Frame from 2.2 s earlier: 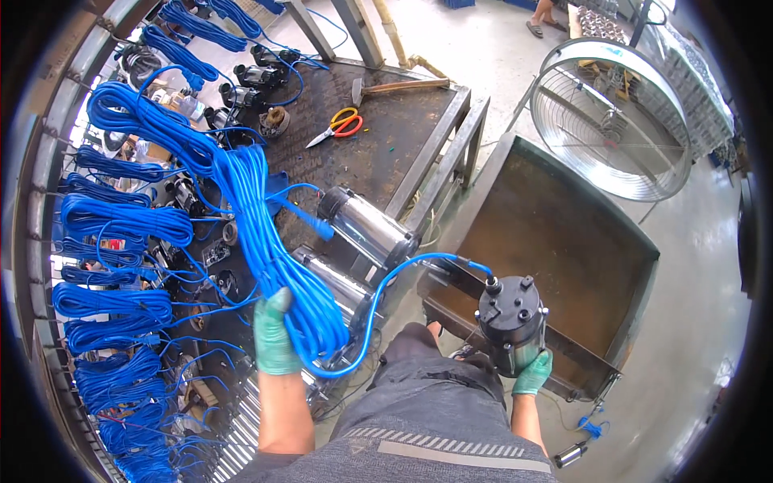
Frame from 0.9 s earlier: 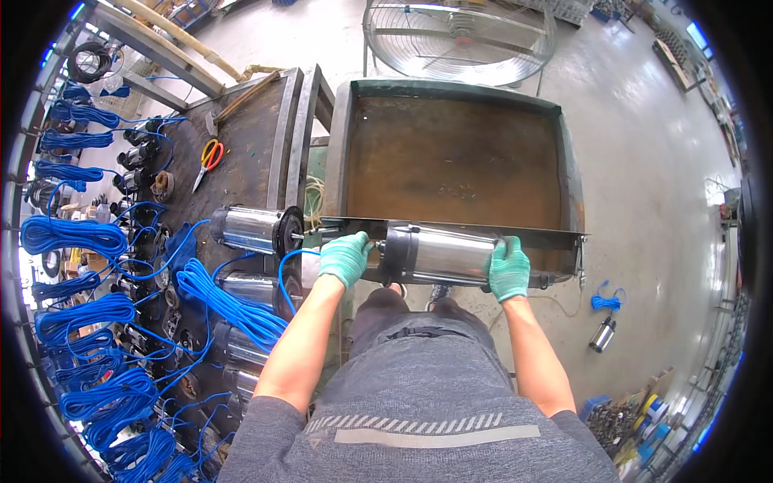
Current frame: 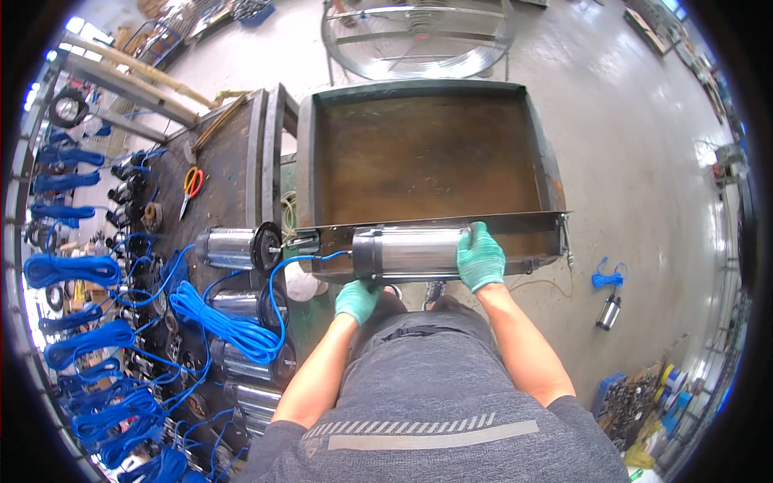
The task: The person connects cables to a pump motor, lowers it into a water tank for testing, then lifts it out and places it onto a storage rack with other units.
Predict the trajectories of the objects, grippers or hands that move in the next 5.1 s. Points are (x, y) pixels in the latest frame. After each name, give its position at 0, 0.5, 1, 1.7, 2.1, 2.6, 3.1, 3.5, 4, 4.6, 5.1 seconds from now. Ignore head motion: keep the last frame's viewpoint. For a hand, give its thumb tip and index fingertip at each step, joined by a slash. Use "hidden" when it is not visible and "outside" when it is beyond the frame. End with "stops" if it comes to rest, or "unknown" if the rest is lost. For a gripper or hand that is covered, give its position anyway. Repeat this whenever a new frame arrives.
steel pump motor with black end caps: (413, 254) (399, 249) (389, 248) (385, 247) (384, 247) (385, 248) (387, 249) (388, 248) (389, 249) (392, 248) (397, 248)
metal T-handle tube fitting: hidden hidden (526, 244) (466, 237) stops
left hand: (382, 288)/(374, 286) (364, 264)/(337, 249) (357, 265)/(329, 249) (352, 262)/(327, 251) (354, 264)/(327, 251) (352, 265)/(325, 251) (355, 265)/(328, 252) (357, 266)/(329, 251) (357, 266)/(327, 251) (364, 266)/(334, 253) (368, 267)/(337, 252)
right hand: (468, 232)/(473, 227) (548, 253)/(562, 252) (533, 260)/(532, 257) (477, 240)/(477, 236) (475, 235)/(474, 237) (479, 220)/(470, 237) (480, 228)/(473, 244) (474, 225)/(471, 241) (472, 230)/(470, 241) (476, 226)/(473, 247) (473, 223)/(469, 225)

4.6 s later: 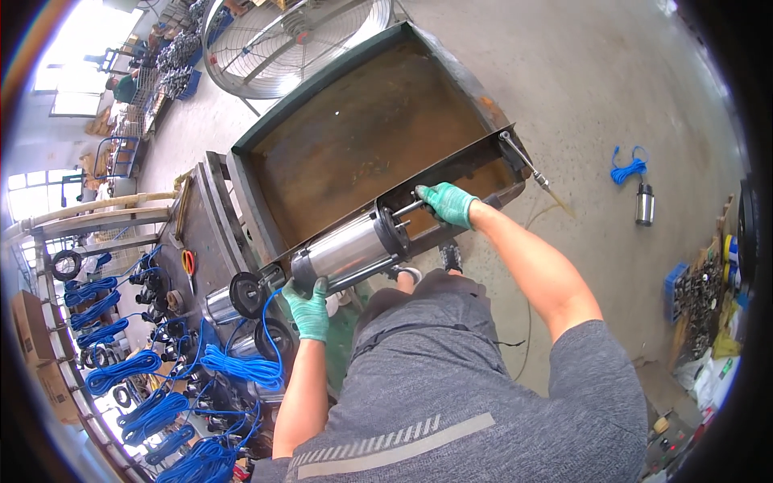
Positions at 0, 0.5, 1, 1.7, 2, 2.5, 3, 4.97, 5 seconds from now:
metal air chuck on a hose: (523, 158) (523, 158) (523, 158) (523, 158) (523, 158) (523, 158) (523, 158) (451, 213) (451, 213)
right hand: (418, 190)/(428, 212) (412, 190)/(414, 193) (404, 191)/(424, 208) (404, 188)/(408, 197) (426, 216)/(412, 200) (409, 205)/(411, 204) (406, 188)/(408, 203) (435, 181)/(431, 188) (435, 181)/(430, 188)

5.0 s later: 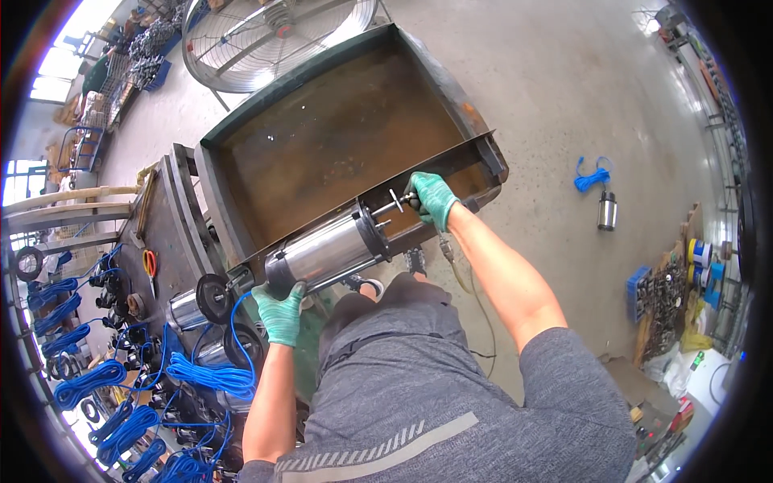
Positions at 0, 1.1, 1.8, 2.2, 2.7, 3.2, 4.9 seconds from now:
steel pump motor with black end caps: (327, 251) (328, 253) (333, 251) (338, 245) stops
metal air chuck on a hose: (430, 215) (492, 154) (490, 171) stops
metal T-handle tube fitting: hidden hidden (249, 273) (258, 269) (248, 271) (281, 277) (287, 275)
left hand: (302, 284)/(273, 280) (301, 286)/(275, 282) (241, 283)/(238, 271) (251, 281)/(249, 274) (241, 274)/(238, 268) (267, 275)/(277, 274) (287, 291)/(285, 273)
right hand: (413, 182)/(408, 190) (490, 145)/(494, 143) (353, 211)/(356, 196) (353, 211)/(358, 204) stops

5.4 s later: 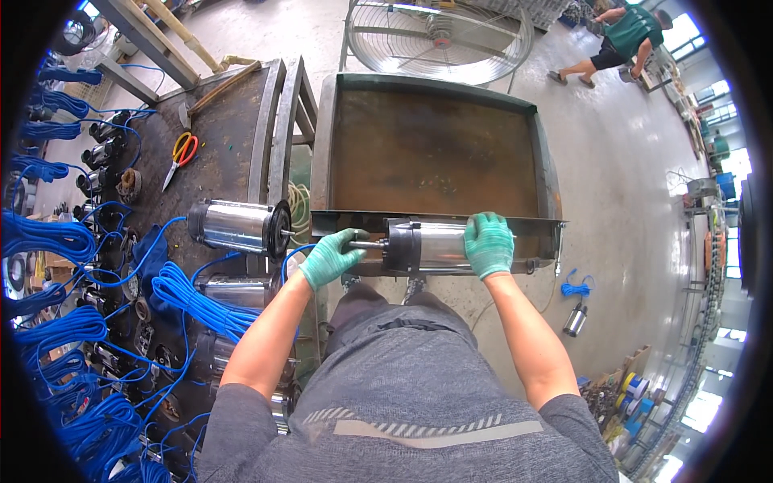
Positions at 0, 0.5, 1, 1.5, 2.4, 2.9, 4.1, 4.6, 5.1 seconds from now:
metal T-handle tube fitting: (365, 245) (365, 243) (366, 244) (367, 246) (367, 245) (360, 245) (349, 244) (345, 242) (352, 244)
left hand: (361, 253)/(366, 236) (361, 254)/(362, 244) (369, 251)/(371, 228) (365, 259)/(361, 250) (362, 238)/(356, 260) (361, 248)/(356, 232) (352, 243)/(348, 258) (347, 256)/(344, 246) (355, 238)/(353, 249)

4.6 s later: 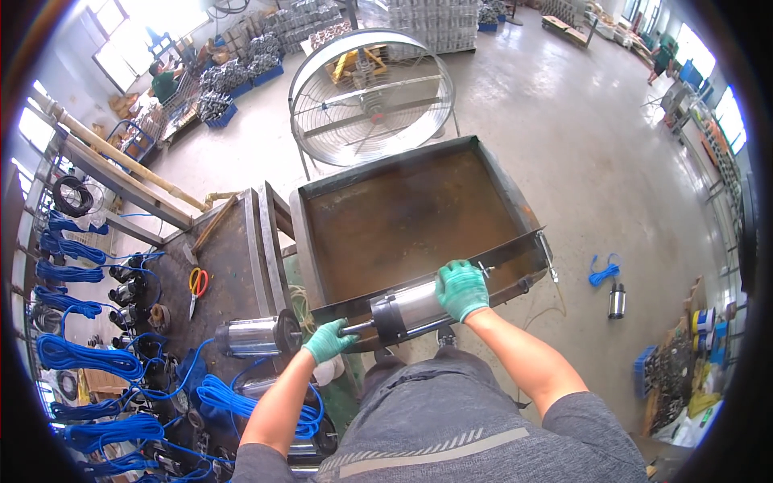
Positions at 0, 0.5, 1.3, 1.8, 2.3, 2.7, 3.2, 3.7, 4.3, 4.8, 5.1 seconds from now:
metal air chuck on a hose: (547, 255) (547, 255) (547, 255) (547, 255) (547, 255) (547, 255) (532, 258) (382, 346) (338, 359) stops
left hand: (356, 339)/(352, 331) (354, 322)/(358, 332) (360, 339)/(344, 333) (358, 334)/(352, 325) (345, 334)/(341, 330) (345, 340)/(329, 317) (351, 335)/(340, 320) (339, 323)/(347, 319) (328, 322)/(337, 333) stops
right hand: (440, 278)/(447, 275) (440, 278)/(447, 274) (442, 277)/(448, 274) (441, 278)/(448, 275) (438, 280)/(445, 277) (465, 265)/(469, 252) (528, 264)/(525, 269) (410, 358)/(404, 344) (444, 287)/(443, 276) stops

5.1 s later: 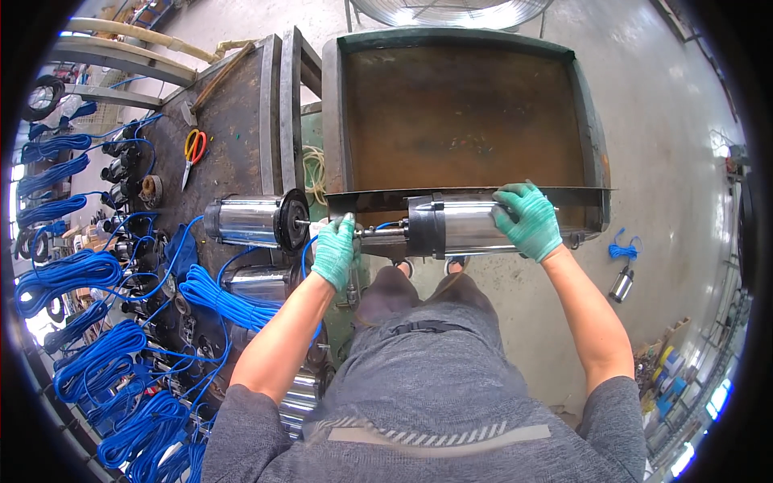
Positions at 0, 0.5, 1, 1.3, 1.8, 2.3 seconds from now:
coiled blue power cable: (231, 303) (231, 303) (231, 303) (231, 303) (246, 306) (218, 217)
metal air chuck on a hose: (350, 262) (364, 251) (605, 241) (602, 214) stops
left hand: (351, 214)/(357, 226) (313, 208)/(327, 206) (479, 236)/(475, 210) (323, 279)/(317, 269) (258, 295)/(247, 301) (212, 201)/(216, 198)
right hand: (499, 211)/(501, 197) (499, 225)/(504, 203) (603, 265)/(606, 257) (599, 232)/(602, 231) (597, 218)/(602, 209) (602, 223)/(606, 214)

